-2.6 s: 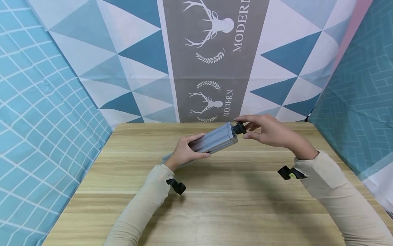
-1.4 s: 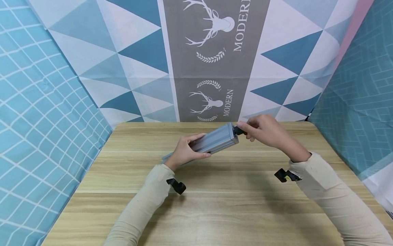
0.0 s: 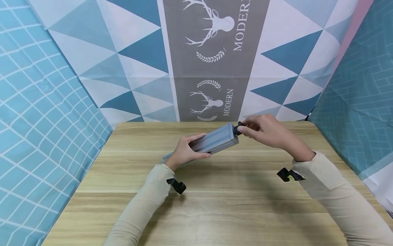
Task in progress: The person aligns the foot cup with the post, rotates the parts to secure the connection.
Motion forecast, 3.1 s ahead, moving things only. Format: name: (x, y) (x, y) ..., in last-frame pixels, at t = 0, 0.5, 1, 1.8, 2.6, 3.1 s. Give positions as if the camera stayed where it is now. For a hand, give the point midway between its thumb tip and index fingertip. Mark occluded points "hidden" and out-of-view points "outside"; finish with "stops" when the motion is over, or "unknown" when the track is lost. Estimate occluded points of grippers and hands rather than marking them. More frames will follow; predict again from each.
silver aluminum post: (205, 144) (205, 145) (204, 144) (210, 148) (214, 159) (214, 160)
black foot cup: (239, 129) (240, 130) (238, 128) (246, 135) (253, 156) (254, 158)
left hand: (205, 144) (206, 145) (204, 144) (209, 149) (196, 161) (196, 162)
right hand: (238, 131) (237, 132) (235, 129) (244, 135) (250, 157) (251, 160)

